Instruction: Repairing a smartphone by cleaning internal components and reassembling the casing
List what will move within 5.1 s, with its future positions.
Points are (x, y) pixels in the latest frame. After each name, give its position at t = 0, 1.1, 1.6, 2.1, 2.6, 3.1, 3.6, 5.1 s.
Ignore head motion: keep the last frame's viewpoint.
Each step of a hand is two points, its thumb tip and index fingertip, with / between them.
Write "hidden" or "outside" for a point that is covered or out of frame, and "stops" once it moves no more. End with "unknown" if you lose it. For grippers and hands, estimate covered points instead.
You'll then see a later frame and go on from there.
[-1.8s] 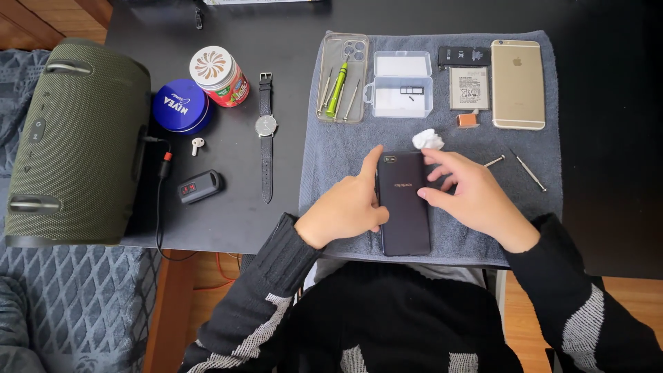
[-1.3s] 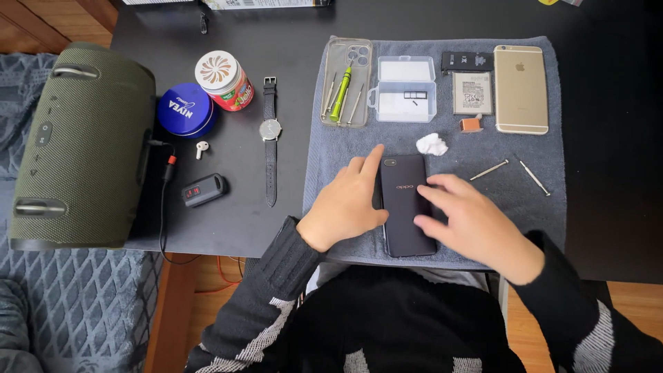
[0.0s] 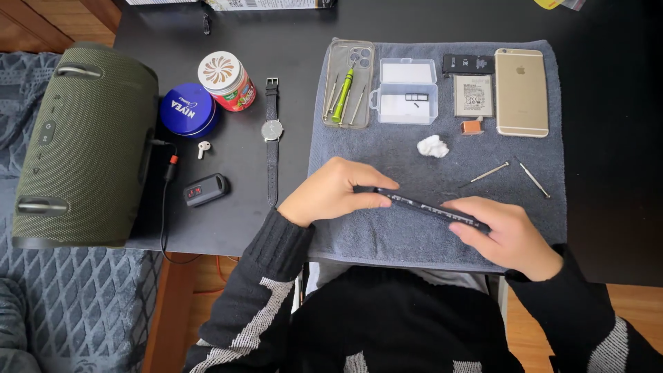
black OPPO smartphone: (425, 208) (431, 214) (434, 214) (426, 216) (412, 220) (389, 195) (396, 193) (389, 194)
left hand: (388, 205)/(397, 190) (385, 210)/(392, 204) (408, 214)/(416, 203) (425, 222)/(427, 206) (424, 227)/(431, 206) (370, 194)/(365, 189) (368, 192)/(371, 185) (364, 196)/(378, 187)
right hand: (454, 227)/(445, 208) (444, 227)/(444, 217) (451, 221)/(445, 210) (427, 222)/(426, 206) (409, 220)/(409, 210) (426, 213)/(437, 211) (435, 208)/(434, 198) (430, 101)/(428, 98)

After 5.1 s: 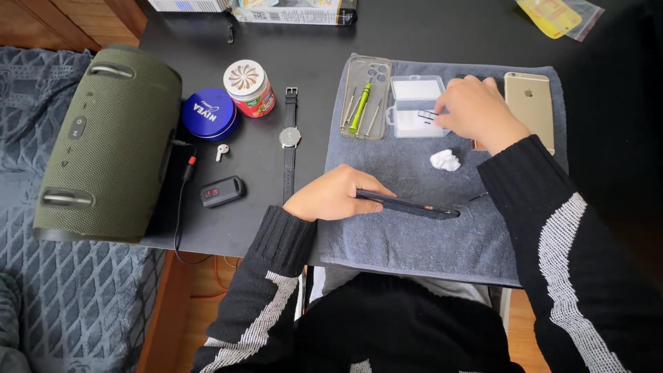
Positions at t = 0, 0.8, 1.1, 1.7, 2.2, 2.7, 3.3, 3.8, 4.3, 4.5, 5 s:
black SIM card tray: (428, 115) hidden hidden hidden hidden hidden (483, 182) (461, 193) (460, 192) hidden hidden
right hand: (443, 118)/(441, 115) (461, 169)/(450, 172) (472, 195)/(466, 190) (458, 196)/(463, 197) (460, 194)/(454, 186) (469, 188)/(461, 188) (488, 184)/(483, 182) (471, 190)/(464, 192) (471, 189)/(467, 191) (464, 192)/(459, 196) (452, 204)/(450, 205)

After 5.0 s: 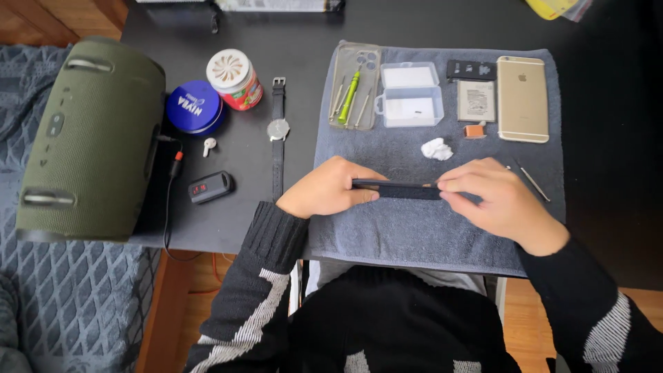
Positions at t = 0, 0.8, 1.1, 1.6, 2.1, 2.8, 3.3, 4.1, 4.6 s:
black OPPO smartphone: (404, 190) (409, 187) (407, 194) (418, 193) stops
small silver screwdriver: (500, 173) (500, 173) (500, 173) (489, 180) (479, 170) (491, 154) (500, 154) stops
small silver screwdriver: (534, 182) (534, 182) (534, 182) hidden hidden hidden (527, 179) (490, 165) hidden
left hand: (376, 196)/(390, 186) (365, 197)/(389, 177) (370, 217)/(387, 172) (363, 161)/(360, 147) (346, 158)/(348, 150) stops
right hand: (443, 194)/(441, 195) (451, 198)/(441, 191) (445, 220)/(437, 197) (479, 181)/(475, 171) (488, 176)/(487, 177) (497, 156)/(495, 152) (529, 194)/(537, 199) (501, 172)/(493, 161) (442, 164)/(439, 153)

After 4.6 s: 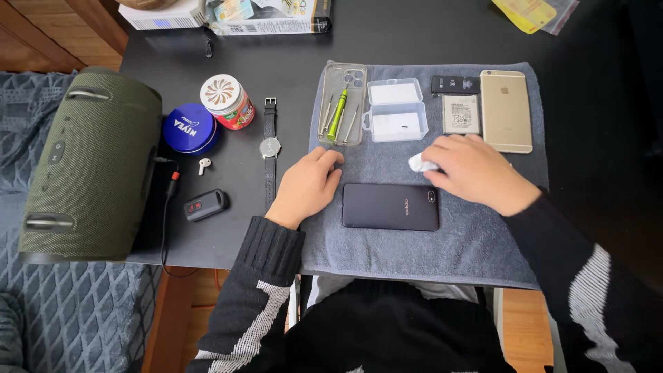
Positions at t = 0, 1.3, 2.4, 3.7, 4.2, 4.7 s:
crumpled white tissue: (421, 163) (342, 163) (334, 160) stops
left hand: (336, 174)/(339, 165) (319, 172)/(329, 171) (347, 188)/(340, 190) stops
right hand: (431, 176)/(428, 164) (467, 210)/(464, 209) (483, 203)/(479, 204) stops

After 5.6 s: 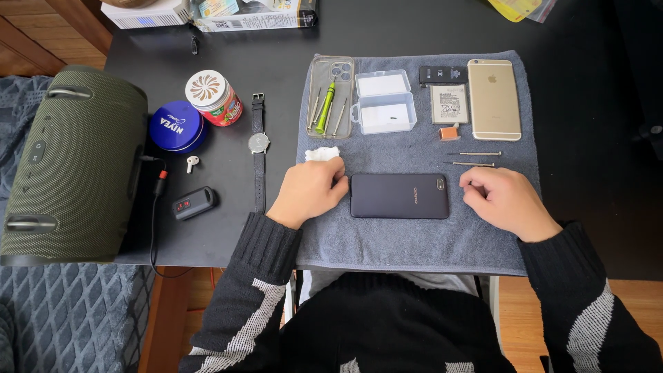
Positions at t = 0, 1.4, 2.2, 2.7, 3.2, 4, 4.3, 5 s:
black OPPO smartphone: (400, 196) (400, 196) (400, 196) (399, 196) (404, 195) (414, 201) (411, 208) (395, 186)
left hand: (341, 180)/(333, 183) (341, 180)/(333, 182) (341, 179)/(332, 182) (367, 224)/(374, 176) (357, 213)/(356, 203) (414, 230)/(409, 166) (414, 221)/(407, 163) (366, 170)/(350, 142)
right hand: (471, 191)/(467, 192) (471, 191)/(466, 192) (470, 192)/(467, 193) (470, 192)/(467, 194) (441, 211)/(426, 187) (446, 183)/(443, 164) (439, 179)/(437, 155) (444, 197)/(444, 153)

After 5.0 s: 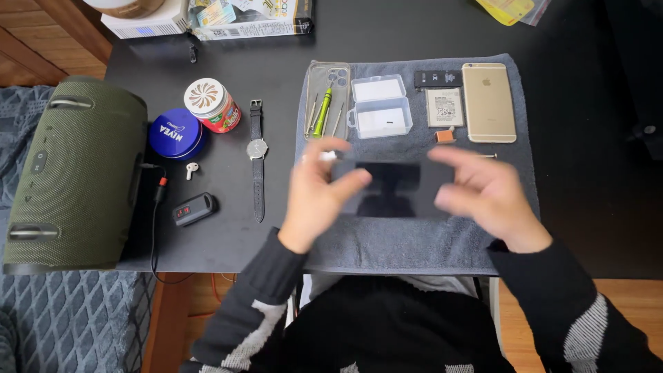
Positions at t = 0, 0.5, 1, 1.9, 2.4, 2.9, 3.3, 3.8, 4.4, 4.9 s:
black OPPO smartphone: (392, 190) (380, 182) (377, 200) (375, 198) (376, 193) (379, 191) (354, 175) (382, 206) (374, 199) (398, 199)
black SIM card tray: hidden hidden hidden hidden hidden hidden (415, 211) (384, 107) (368, 115) (368, 115)
left hand: (363, 175)/(346, 148) (377, 192)/(357, 161) (373, 187)/(358, 160) (382, 192)/(348, 155) (385, 189)/(342, 154) (388, 189)/(348, 154) (365, 172)/(322, 142) (394, 203)/(371, 165) (383, 185)/(364, 157) (363, 164)/(380, 175)
right hand: (440, 200)/(439, 156) (411, 224)/(418, 195) (415, 241)/(398, 216) (417, 246)/(399, 187) (414, 238)/(407, 177) (412, 232)/(409, 176) (427, 215)/(420, 164) (397, 104)/(393, 103) (406, 153)/(394, 133) (425, 196)/(416, 191)

